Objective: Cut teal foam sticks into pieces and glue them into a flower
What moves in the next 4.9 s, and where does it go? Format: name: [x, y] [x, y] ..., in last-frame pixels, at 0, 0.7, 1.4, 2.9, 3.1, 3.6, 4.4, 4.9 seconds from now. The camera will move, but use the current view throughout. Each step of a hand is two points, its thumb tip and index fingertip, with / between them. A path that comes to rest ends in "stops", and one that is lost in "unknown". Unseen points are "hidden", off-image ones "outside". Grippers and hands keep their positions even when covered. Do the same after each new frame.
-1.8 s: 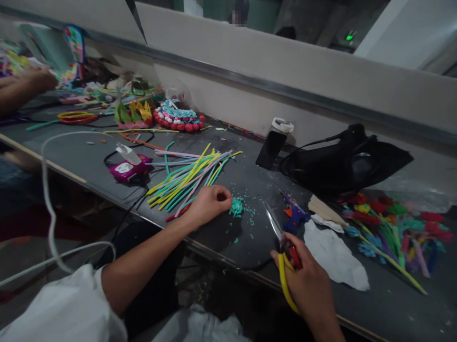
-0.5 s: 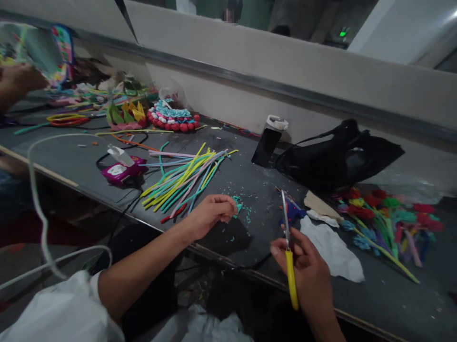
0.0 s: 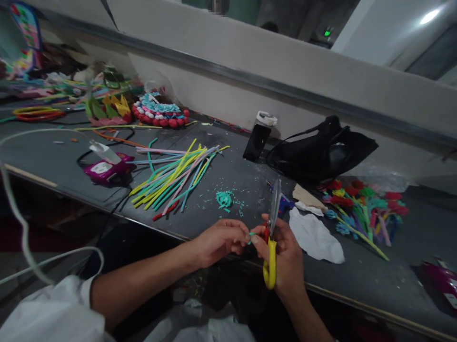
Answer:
yellow and red handled scissors: [271, 235] [275, 239] [265, 242] [283, 241] [279, 241] [281, 244] [260, 253] [258, 254]
small teal foam piece: [251, 237] [254, 243] [256, 233] [260, 243] [259, 243] [258, 245] [248, 223] [248, 225]
left hand: [248, 242]/[248, 239] [255, 246]/[254, 249] [254, 238]/[253, 238] [261, 246]/[257, 245] [261, 245]/[256, 247] [260, 246]/[257, 250] [249, 228]/[246, 228] [248, 227]/[247, 230]
right hand: [255, 237]/[265, 219] [258, 241]/[265, 221] [255, 243]/[266, 224] [265, 241]/[277, 225] [262, 244]/[275, 226] [262, 243]/[273, 227] [246, 257]/[260, 234] [242, 262]/[257, 236]

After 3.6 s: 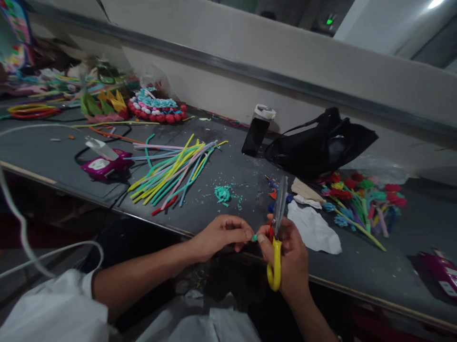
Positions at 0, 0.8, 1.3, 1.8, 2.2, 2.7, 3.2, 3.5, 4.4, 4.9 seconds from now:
yellow and red handled scissors: [277, 236] [257, 245] [254, 246] [253, 245] [253, 247] [253, 248] [273, 242] [282, 240] [273, 241] [255, 248]
small teal foam piece: [254, 237] [244, 216] [244, 217] [244, 220] [244, 218] [244, 216] [243, 213] [248, 220] [243, 212] [234, 204]
left hand: [256, 238]/[254, 242] [245, 220]/[242, 221] [244, 220]/[244, 222] [244, 220]/[245, 223] [244, 222]/[246, 224] [246, 223]/[246, 224] [244, 219]/[244, 221] [248, 224]/[244, 228] [242, 219]/[242, 218] [234, 212]/[234, 213]
right hand: [259, 235]/[270, 220] [243, 249]/[257, 226] [239, 254]/[254, 228] [238, 255]/[253, 229] [239, 255]/[253, 231] [240, 255]/[253, 231] [260, 242]/[267, 221] [261, 235]/[270, 219] [259, 237]/[267, 222] [245, 248]/[253, 234]

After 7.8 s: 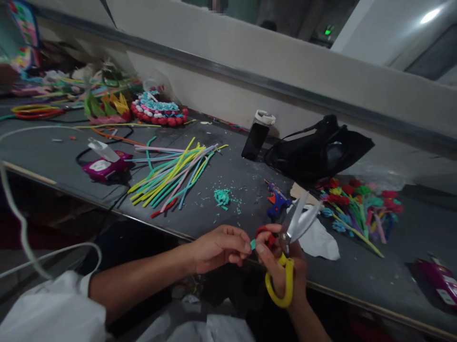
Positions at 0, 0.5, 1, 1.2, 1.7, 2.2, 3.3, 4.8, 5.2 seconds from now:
yellow and red handled scissors: [286, 248] [257, 244] [252, 243] [252, 244] [251, 244] [256, 243] [268, 241] [285, 238] [285, 240]
small teal foam piece: [253, 244] [229, 205] [226, 205] [226, 205] [225, 206] [226, 204] [226, 200] [244, 165] [250, 187]
left hand: [251, 251]/[248, 250] [231, 212]/[226, 215] [228, 211]/[222, 214] [228, 211]/[222, 215] [227, 211]/[221, 215] [227, 210]/[220, 214] [224, 204]/[221, 207] [246, 169]/[244, 171] [244, 189]/[244, 191]
right hand: [260, 244]/[267, 231] [249, 244]/[257, 231] [253, 247]/[256, 230] [253, 250]/[256, 230] [252, 251]/[255, 230] [258, 248]/[260, 229] [264, 243]/[268, 232] [275, 238]/[277, 230] [275, 240]/[276, 230]

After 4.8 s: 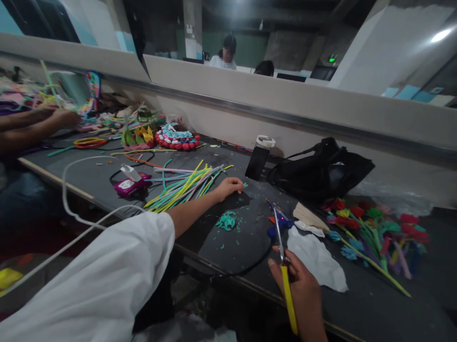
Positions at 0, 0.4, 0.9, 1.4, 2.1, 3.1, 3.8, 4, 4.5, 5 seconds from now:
yellow and red handled scissors: [283, 259] [283, 261] [283, 259] [277, 257] [263, 246] [267, 235] [265, 239] [265, 240] [265, 239] [258, 248]
small teal foam piece: [245, 184] [251, 205] [233, 193] stops
small teal foam piece: hidden hidden hidden hidden [240, 224] [248, 226] [247, 228] [248, 230] [247, 233] [241, 228]
left hand: [248, 188]/[246, 190] [245, 207]/[246, 209] [224, 197]/[226, 199] [229, 227]/[236, 227] [241, 229]/[240, 234] [246, 228]/[245, 228] [246, 229]/[245, 230] [247, 231]/[247, 232] [245, 234]/[245, 235] [240, 231]/[241, 232]
right hand: [271, 258]/[276, 250] [272, 260]/[276, 251] [271, 259]/[275, 249] [263, 254]/[270, 247] [246, 244]/[258, 228] [252, 228]/[263, 221] [250, 230]/[262, 225] [250, 232]/[261, 227] [248, 235]/[259, 226] [244, 242]/[260, 229]

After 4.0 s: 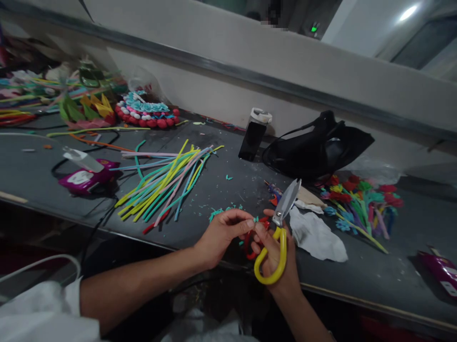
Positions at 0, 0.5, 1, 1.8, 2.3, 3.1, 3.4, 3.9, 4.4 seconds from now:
yellow and red handled scissors: [276, 229] [277, 229] [270, 239] [265, 238] [256, 246] [256, 247] [256, 247] [270, 245] [285, 243]
small teal foam piece: [256, 220] [256, 225] [249, 220] [248, 225] [236, 217] hidden hidden [233, 190] [226, 182]
left hand: [257, 223]/[255, 223] [257, 228]/[255, 227] [250, 224]/[249, 225] [251, 227]/[251, 227] [242, 218]/[241, 217] [245, 221]/[242, 223] [245, 219]/[244, 222] [232, 191]/[233, 192] [220, 183]/[224, 182]
right hand: [260, 224]/[268, 214] [258, 227]/[266, 214] [252, 235]/[268, 218] [250, 238]/[263, 222] [243, 249]/[256, 231] [246, 246]/[256, 230] [245, 247]/[255, 229] [258, 244]/[269, 229] [271, 241]/[275, 228]

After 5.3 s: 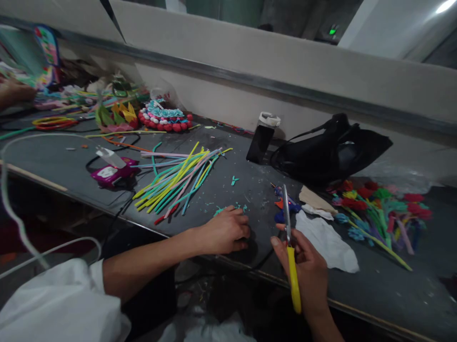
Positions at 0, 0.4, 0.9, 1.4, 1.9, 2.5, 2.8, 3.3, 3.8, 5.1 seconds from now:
yellow and red handled scissors: [289, 243] [286, 245] [286, 250] [289, 249] [287, 250] [289, 248] [291, 248] [288, 248] [286, 248] [301, 242]
small teal foam piece: [253, 236] [258, 233] [263, 245] [263, 242] [264, 246] [240, 186] [241, 181] stops
left hand: [247, 246]/[247, 242] [256, 234]/[254, 237] [263, 250]/[260, 252] [260, 246]/[257, 246] [263, 247]/[261, 251] [239, 190]/[239, 191] [245, 206]/[250, 207] [248, 222]/[247, 222] [246, 227]/[253, 229] [263, 246]/[260, 247]
right hand: [274, 240]/[278, 229] [271, 241]/[276, 228] [268, 246]/[275, 232] [270, 245]/[280, 229] [270, 247]/[277, 231] [273, 244]/[279, 229] [274, 244]/[280, 229] [272, 245]/[278, 229] [271, 246]/[276, 228] [281, 239]/[291, 227]

